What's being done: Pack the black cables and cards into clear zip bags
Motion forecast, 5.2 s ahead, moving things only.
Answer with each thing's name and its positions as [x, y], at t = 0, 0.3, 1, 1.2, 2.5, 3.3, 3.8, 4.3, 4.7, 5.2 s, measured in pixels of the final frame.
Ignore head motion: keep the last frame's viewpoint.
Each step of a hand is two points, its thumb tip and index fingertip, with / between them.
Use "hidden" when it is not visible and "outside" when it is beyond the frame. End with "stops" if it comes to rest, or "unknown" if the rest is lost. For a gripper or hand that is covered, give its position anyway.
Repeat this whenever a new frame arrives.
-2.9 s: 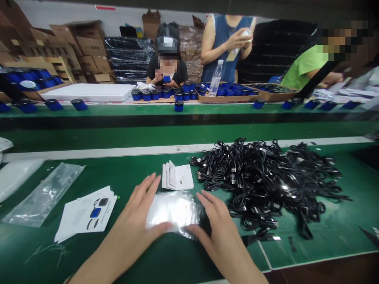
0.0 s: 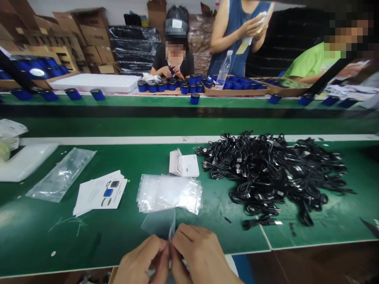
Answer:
clear zip bag: [161, 226] [157, 223] [148, 215] [148, 213] [150, 205] [154, 191] [155, 226] [162, 217] [160, 216] [163, 222]
folded white instruction card: hidden hidden [182, 157] [184, 157] [159, 248] [178, 234] [160, 225] [157, 213] [156, 211] [161, 217]
coiled black cable: [259, 223] [259, 223] [259, 223] [259, 223] [259, 223] [259, 223] [259, 223] [246, 221] [178, 228] [181, 233]
right hand: [179, 246]/[175, 255] [176, 223]/[169, 228] [177, 146]/[179, 151] [182, 148]/[182, 155] [168, 233]/[166, 236] [181, 238]/[177, 251] [177, 225]/[180, 224] [257, 220]/[251, 226] [187, 227]/[176, 233] [188, 237]/[173, 244]

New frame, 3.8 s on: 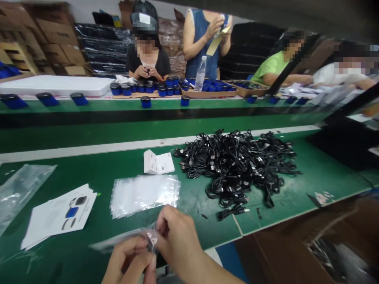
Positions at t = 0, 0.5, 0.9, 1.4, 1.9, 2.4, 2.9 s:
clear zip bag: [127, 241] [135, 228] [133, 228] [136, 234] [148, 249] [137, 251] [150, 257]
folded white instruction card: [133, 238] [129, 225] [128, 224] [133, 230] [145, 248] [135, 254] [151, 260]
coiled black cable: [232, 211] [221, 215] [154, 237] [155, 242] [149, 249] [138, 255] [149, 264]
right hand: [153, 233]/[156, 233] [230, 213]/[225, 219] [162, 234]/[152, 243] [162, 245]/[145, 256] [160, 246]/[160, 259] [155, 249]/[153, 243] [163, 226]/[163, 237]

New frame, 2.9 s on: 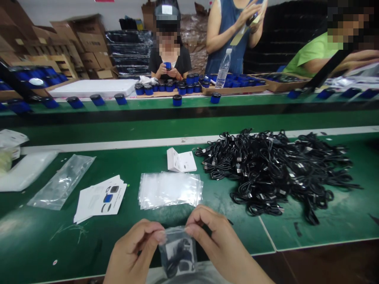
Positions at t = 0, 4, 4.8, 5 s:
right hand: [189, 224]/[190, 234] [166, 258]/[176, 262] [170, 251]/[173, 261] [169, 252]/[173, 261]

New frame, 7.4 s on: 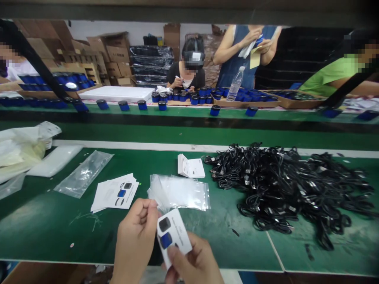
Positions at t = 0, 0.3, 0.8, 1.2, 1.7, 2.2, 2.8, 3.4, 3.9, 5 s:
clear zip bag: [159, 196] [169, 189] [171, 218] [169, 214] [166, 209] [164, 209] [172, 240] [186, 249] [183, 253] [170, 269]
folded white instruction card: [173, 235] [180, 224] [175, 219] [168, 213] [160, 205] [162, 208] [169, 240] [186, 252] [183, 255] [169, 271]
coiled black cable: hidden hidden [228, 182] [224, 175] [204, 215] [179, 220] [171, 241] [189, 253] [185, 255] [169, 269]
left hand: [156, 203]/[156, 213] [165, 211]/[166, 219] unknown
right hand: [167, 247]/[164, 249] [191, 236]/[182, 233] [191, 225]/[195, 231] [221, 179]/[215, 179] [205, 209]/[208, 197] [185, 228]/[182, 230] [185, 244]/[186, 226] [198, 230]/[199, 241] [194, 234]/[190, 242] [168, 249]/[172, 254]

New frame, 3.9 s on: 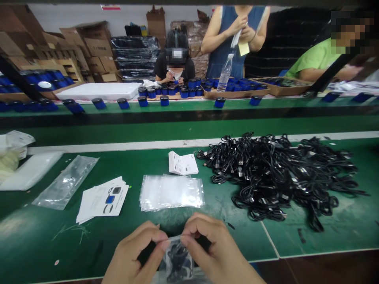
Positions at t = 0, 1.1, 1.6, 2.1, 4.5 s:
clear zip bag: [175, 259] [163, 277] hidden hidden hidden
folded white instruction card: [176, 262] [163, 279] hidden hidden hidden
coiled black cable: [176, 263] [161, 279] hidden hidden hidden
clear zip bag: hidden hidden [177, 194] [148, 228] [150, 231]
right hand: [186, 237]/[183, 247] [161, 255]/[165, 260] [183, 203]/[176, 200] [168, 240]/[161, 235] [172, 246]/[173, 256]

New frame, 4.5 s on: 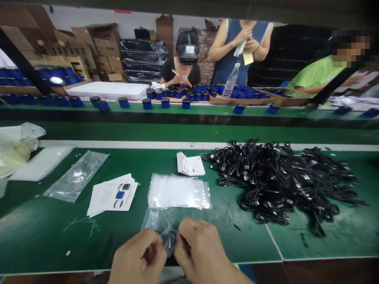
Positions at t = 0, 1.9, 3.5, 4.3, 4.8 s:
clear zip bag: [161, 226] [160, 203] [180, 218] [171, 226] [165, 231]
folded white instruction card: hidden [186, 248] [196, 235] [195, 229] [164, 230]
right hand: [183, 241]/[184, 251] [184, 253]/[189, 274] [200, 222]/[198, 234] [209, 241]/[219, 256] [183, 236]/[183, 237]

